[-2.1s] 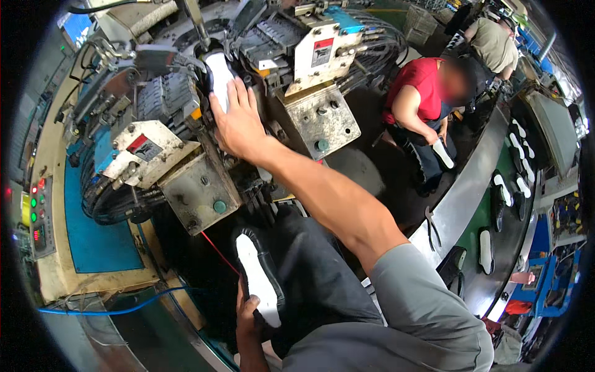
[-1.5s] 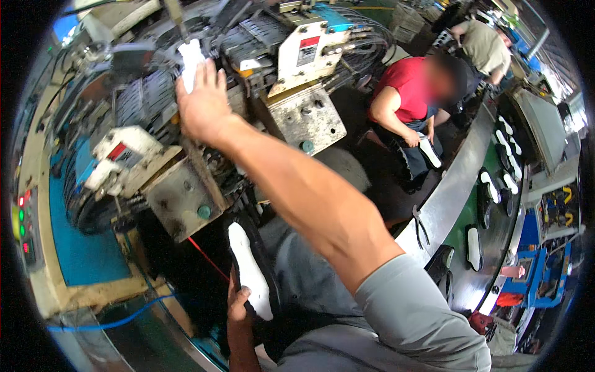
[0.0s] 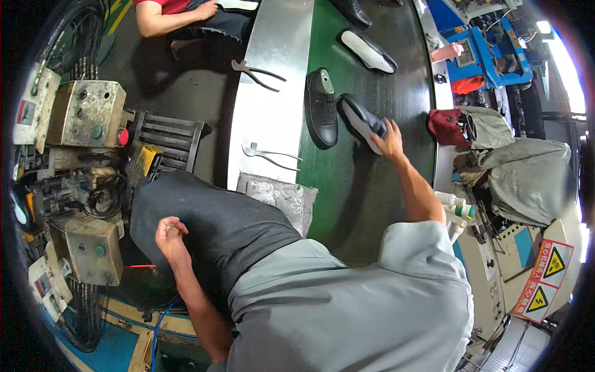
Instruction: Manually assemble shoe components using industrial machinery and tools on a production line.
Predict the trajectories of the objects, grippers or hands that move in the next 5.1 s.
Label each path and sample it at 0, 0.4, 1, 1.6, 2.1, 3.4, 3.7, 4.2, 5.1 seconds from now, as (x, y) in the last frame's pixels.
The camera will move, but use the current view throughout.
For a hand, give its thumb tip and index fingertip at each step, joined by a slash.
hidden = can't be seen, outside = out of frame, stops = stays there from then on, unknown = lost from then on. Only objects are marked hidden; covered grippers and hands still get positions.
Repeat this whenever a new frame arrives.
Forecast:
black shoe with white insole: (364, 125) (367, 129) (170, 245) (163, 270) (160, 260) (180, 238) (164, 232) (166, 235) (89, 203)
left hand: (175, 226)/(176, 222) (195, 204)/(196, 197) (146, 233)/(129, 206) (140, 246)/(132, 232) (142, 246)/(133, 228) (197, 251)/(181, 233) (176, 240)/(170, 225) (145, 223)/(140, 209) (40, 223)/(45, 206)
right hand: (369, 135)/(383, 117) (355, 112)/(366, 110) (231, 239)/(213, 201) (155, 253)/(136, 224) (159, 248)/(132, 214) (212, 237)/(195, 210) (228, 247)/(189, 242) (227, 243)/(199, 250) (156, 224)/(119, 220)

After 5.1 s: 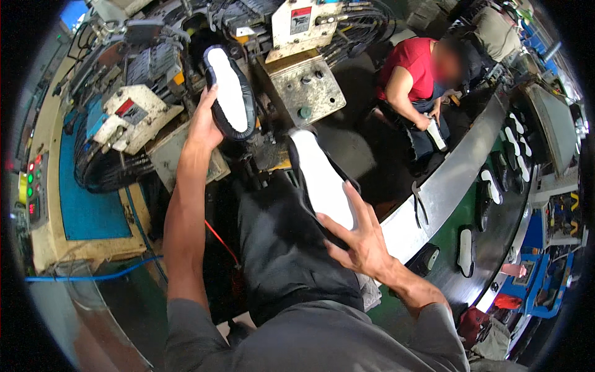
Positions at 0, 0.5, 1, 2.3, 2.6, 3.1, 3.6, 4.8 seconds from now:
black shoe with white insole: (229, 92) (190, 210) (221, 248) (232, 234) (194, 279) hidden hidden hidden
black shoe with white insole: (323, 182) (228, 79) (220, 84) (201, 44) (215, 51) stops
black shoe with white insole: (423, 261) (423, 261) (423, 261) (423, 261) (423, 261) (423, 261) (415, 282) (321, 305)
left hand: (207, 88)/(220, 86) (179, 242)/(197, 206) (205, 262)/(215, 237) (217, 249)/(232, 234) (190, 282)/(188, 277) (178, 245)/(178, 241) (288, 232)/(292, 230) (290, 229)/(293, 217)
right hand: (331, 243)/(319, 214) (244, 133)/(228, 104) (238, 135)/(221, 110) (209, 87)/(193, 62) (330, 196)/(323, 184) (390, 237)/(389, 229) (399, 286)/(409, 288) (297, 251)/(308, 218)

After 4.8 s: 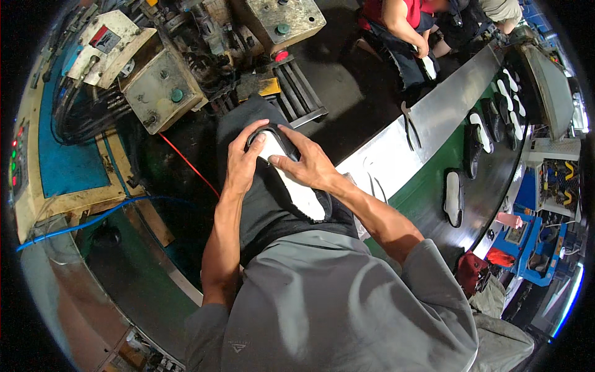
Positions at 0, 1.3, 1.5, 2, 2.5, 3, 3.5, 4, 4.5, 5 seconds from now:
black shoe with white insole: outside outside outside outside (124, 99) (157, 171) (186, 133) (195, 108) (203, 102) (237, 137)
black shoe with white insole: (290, 175) (289, 163) (298, 148) (327, 72) outside outside outside outside hidden hidden
left hand: (263, 135)/(267, 123) (258, 132)/(260, 122) (222, 106)/(227, 103) (178, 2)/(192, 4) (115, 152)/(160, 106) (148, 195)/(176, 166) (174, 162)/(207, 144) (184, 137)/(216, 125) (195, 118)/(207, 103) (223, 164)/(228, 137)
right hand: (273, 159)/(283, 123) (307, 205)/(292, 189) (307, 200)/(294, 179) (322, 135)/(318, 104) (214, 26)/(201, 2) (193, 45)/(183, 16) (174, 18)/outside outside (204, 74)/(220, 61) (233, 95)/(242, 81)

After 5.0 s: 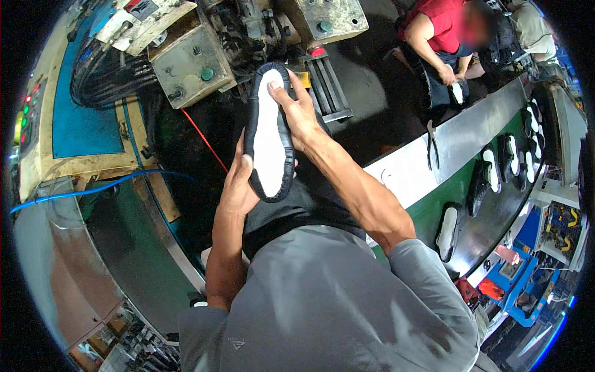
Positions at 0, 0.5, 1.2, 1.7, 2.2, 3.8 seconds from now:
black shoe with white insole: (271, 133) (225, 149) hidden hidden hidden hidden
black shoe with white insole: (448, 232) (448, 232) (448, 232) (440, 230) (419, 229) (295, 172)
left hand: (248, 155)/(255, 127) (230, 168)/(239, 147) (137, 215)/(125, 210) (213, 151)/(212, 143) (302, 135)/(303, 125) (279, 132)/(279, 112)
right hand: (267, 86)/(277, 73) (248, 173)/(263, 139) (291, 173)/(287, 166) (436, 227)/(452, 224) (425, 228)/(438, 229) (297, 157)/(304, 116)

